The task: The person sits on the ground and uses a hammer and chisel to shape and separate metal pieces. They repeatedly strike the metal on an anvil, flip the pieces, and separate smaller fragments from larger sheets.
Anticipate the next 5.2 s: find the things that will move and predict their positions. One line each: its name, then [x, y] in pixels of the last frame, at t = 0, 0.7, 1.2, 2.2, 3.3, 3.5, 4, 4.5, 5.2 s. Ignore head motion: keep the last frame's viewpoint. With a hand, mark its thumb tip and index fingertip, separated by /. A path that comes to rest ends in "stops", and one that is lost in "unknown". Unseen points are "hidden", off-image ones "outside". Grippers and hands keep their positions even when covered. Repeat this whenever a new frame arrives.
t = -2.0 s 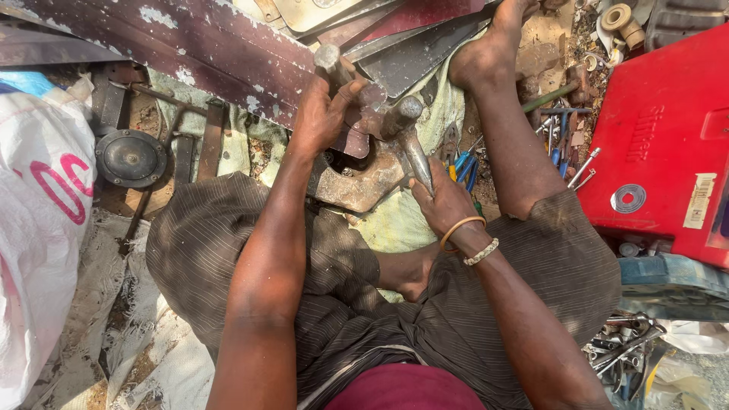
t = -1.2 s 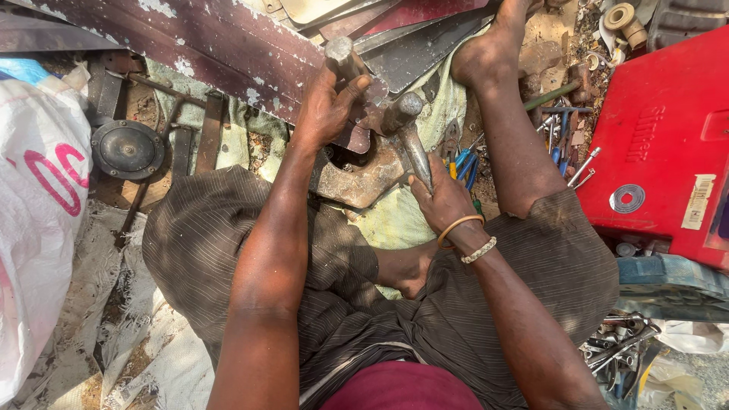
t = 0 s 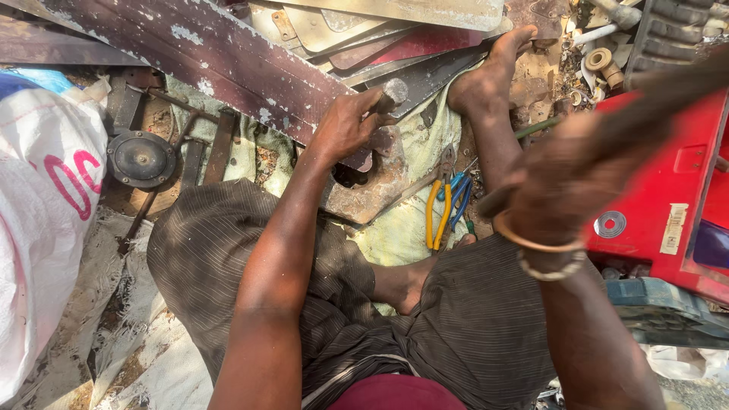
steel hammer: [638, 114] [665, 190] [579, 121] [444, 136] [457, 115] [725, 91] [472, 204] [429, 273] [424, 271]
steel chisel: [385, 102] [366, 100] [349, 94] [376, 104] [363, 105] [380, 107] [346, 94] [376, 147] [351, 107]
maroon fan blade with chipped paint: [211, 57] [225, 50] [240, 65] [242, 61] [230, 50] [250, 49] [252, 56] [258, 57] [253, 134]
small rusty metal bracket: [378, 137] [377, 141] [371, 139] [383, 134] [374, 147] [378, 147] [375, 153] [380, 143] [388, 124]
left hand: [380, 113]/[389, 100] [381, 114]/[376, 101] [367, 102]/[366, 93] [375, 118]/[383, 114] [375, 117]/[379, 105] [390, 122]/[383, 111] [363, 97]/[355, 98] [376, 159]/[368, 146] [367, 108]/[370, 100]
right hand: [496, 131]/[528, 96] [695, 181]/[669, 187] [549, 156]/[562, 135] [425, 156]/[437, 124] [455, 155]/[472, 116] [633, 77]/[624, 83] [452, 219]/[457, 229] [414, 274]/[419, 277] [410, 269]/[411, 276]

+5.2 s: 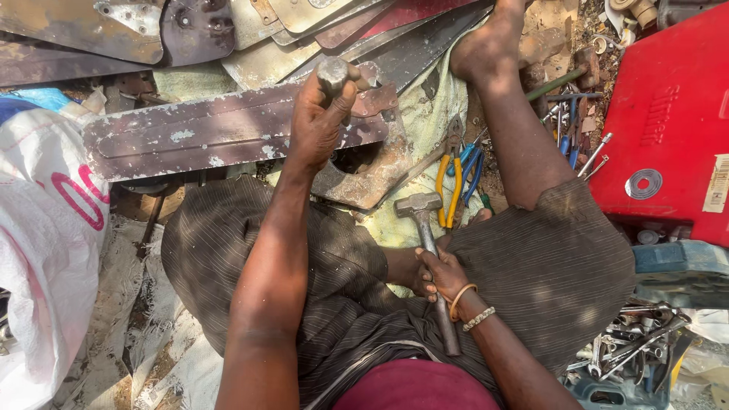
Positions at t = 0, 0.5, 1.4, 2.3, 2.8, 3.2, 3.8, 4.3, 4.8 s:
steel hammer: [431, 253] [431, 251] [423, 253] [423, 253] [423, 253] [424, 255] [653, 64] [716, 112] [696, 95]
steel chisel: [334, 87] [351, 81] [309, 78] [357, 73] [375, 75] [384, 75] [384, 75] [384, 79] [368, 76]
maroon fan blade with chipped paint: [233, 128] [230, 132] [238, 110] [226, 61] [227, 61] [229, 63] [201, 44] [212, 46] [196, 38]
small rusty metal bracket: [374, 102] [382, 103] [376, 92] [388, 105] [391, 109] [388, 110] [383, 104] [386, 112] [376, 108]
left hand: [350, 87]/[354, 77] [373, 87]/[373, 73] [315, 74]/[321, 52] [373, 78]/[375, 61] [385, 86]/[388, 61] [386, 87]/[393, 72] [390, 92]/[393, 82] [392, 96]/[389, 89] [385, 99]/[373, 84]
right hand: [418, 251]/[420, 257] [414, 252]/[421, 258] [391, 104]/[401, 97] [385, 114]/[404, 118] [386, 112]/[401, 115] [415, 259]/[428, 246] [517, 103]/[570, 55] [598, 75]/[686, 24] [558, 95]/[603, 61]

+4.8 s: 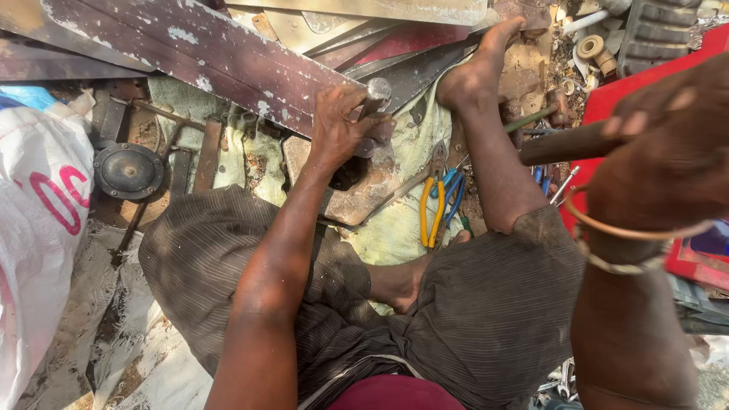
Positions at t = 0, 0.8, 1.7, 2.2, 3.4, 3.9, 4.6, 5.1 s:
steel hammer: [661, 128] [470, 182] [435, 337] stops
steel chisel: [372, 102] [362, 108] [332, 205] [200, 159] hidden hidden hidden hidden
maroon fan blade with chipped paint: [216, 59] [218, 76] [265, 106] [265, 106] [265, 188] [287, 236] [350, 279] [311, 186]
small rusty metal bracket: [379, 131] [385, 132] [394, 131] [394, 131] [428, 263] [455, 296] [491, 305] [460, 297]
left hand: [387, 124]/[377, 110] [370, 109]/[371, 96] [291, 161]/[309, 172] [224, 148]/[195, 151] [279, 215]/[293, 169] [387, 272]/[360, 240] [451, 296]/[435, 280] [370, 262]/[369, 221]
right hand: [547, 124]/[585, 98] [446, 202]/[454, 203] [366, 237]/[360, 235] [411, 153]/[430, 132] [442, 267]/[412, 276] [437, 294]/[429, 283] [482, 288]/[446, 299] [425, 276]/[416, 279]

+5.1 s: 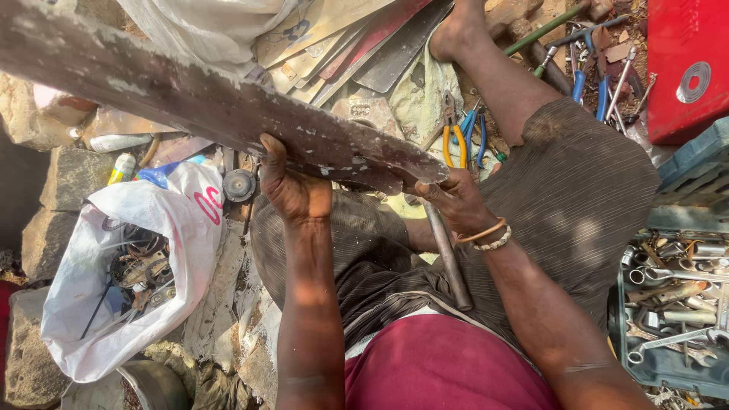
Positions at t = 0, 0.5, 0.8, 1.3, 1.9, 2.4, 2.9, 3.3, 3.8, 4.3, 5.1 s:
maroon fan blade with chipped paint: [216, 108] [254, 117] [295, 154] [229, 152] [259, 146] [280, 168] [282, 165] [329, 181] [328, 177] [288, 197] [340, 206]
small rusty metal bracket: [408, 179] [417, 155] [393, 167] [392, 172] [415, 227] [410, 198] [422, 194] [438, 197] [418, 224] [406, 222] [390, 190]
left hand: [266, 142]/[275, 125] [278, 141]/[305, 126] [309, 162]/[304, 150] [314, 177]/[288, 158] [321, 185]/[307, 168] [318, 191]/[307, 171] [326, 188]/[317, 167] [357, 209]/[372, 218] [401, 250]/[373, 201] [383, 240]/[371, 229] [383, 147]/[359, 175]
right hand: [415, 185]/[422, 195] [425, 167]/[426, 143] [411, 176]/[403, 151] [420, 182]/[421, 158] [433, 254]/[454, 250] [451, 208]/[450, 239] [450, 189]/[449, 175] [469, 187]/[457, 174] [439, 216]/[439, 199] [451, 230]/[434, 218] [436, 199]/[417, 183]

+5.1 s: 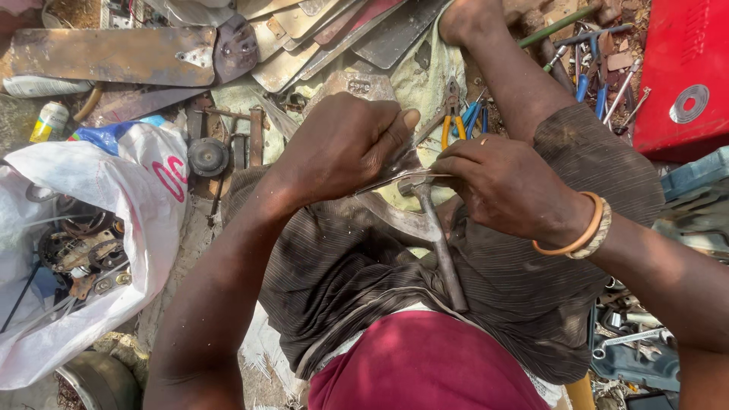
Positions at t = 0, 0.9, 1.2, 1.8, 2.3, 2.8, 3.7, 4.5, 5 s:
maroon fan blade with chipped paint: [359, 188] [335, 110] [362, 138] [372, 135] [367, 135] [345, 114] [337, 98] [376, 115] [396, 135]
small rusty metal bracket: [410, 174] [389, 136] [379, 157] [381, 149] [380, 143] [393, 116] [464, 93] [487, 95] [469, 102]
left hand: [412, 123]/[376, 153] [415, 39]/[379, 72] [426, 52]/[391, 92] [468, 42]/[417, 71] [445, 29]/[396, 59] [418, 23]/[378, 53] [386, 72]/[361, 97] [366, 113]/[358, 131] [362, 100]/[357, 125]
right hand: [456, 188]/[438, 168] [430, 96]/[429, 132] [440, 113]/[440, 101] [459, 108]/[458, 95] [466, 106]/[456, 93] [437, 96]/[421, 103] [449, 99]/[434, 83] [447, 99]/[438, 96] [443, 129]/[424, 105]

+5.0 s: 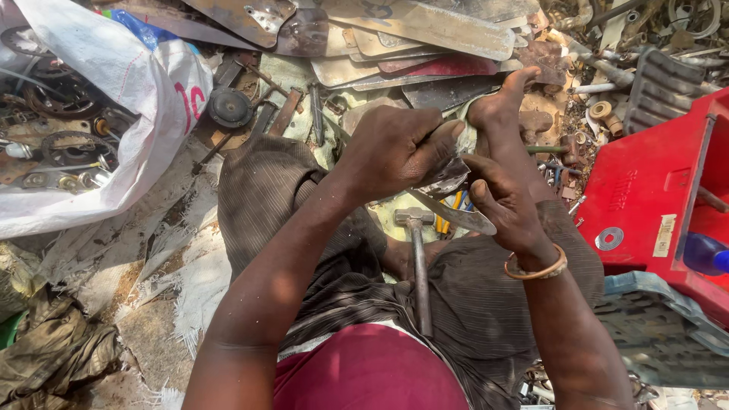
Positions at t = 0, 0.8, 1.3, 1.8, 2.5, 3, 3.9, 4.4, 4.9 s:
steel hammer: [419, 262] [419, 262] [419, 262] [419, 262] [419, 262] [419, 262] [427, 228] [416, 256] [410, 269]
maroon fan blade with chipped paint: [399, 177] [406, 172] [401, 146] [391, 119] [414, 179] [239, 12] [197, 10] stops
small rusty metal bracket: [450, 182] [461, 193] [207, 151] [44, 124] stops
cream fan blade: [416, 23] [416, 23] [416, 23] [416, 23] [416, 23] [416, 23] [423, 38] outside [329, 131]
left hand: [459, 131]/[428, 148] [470, 141]/[436, 155] [377, 88]/[374, 127] [310, 90]/[329, 135] [359, 111]/[349, 93] [232, 165]/[233, 155] [441, 72]/[440, 54] outside [307, 131]/[307, 143]
right hand: [473, 186]/[459, 163] [465, 197]/[469, 190] [567, 105]/[570, 103] [482, 168]/[498, 141] [451, 219]/[456, 216] outside [502, 64]/[500, 57] [430, 196]/[431, 202] [400, 259]/[422, 237]

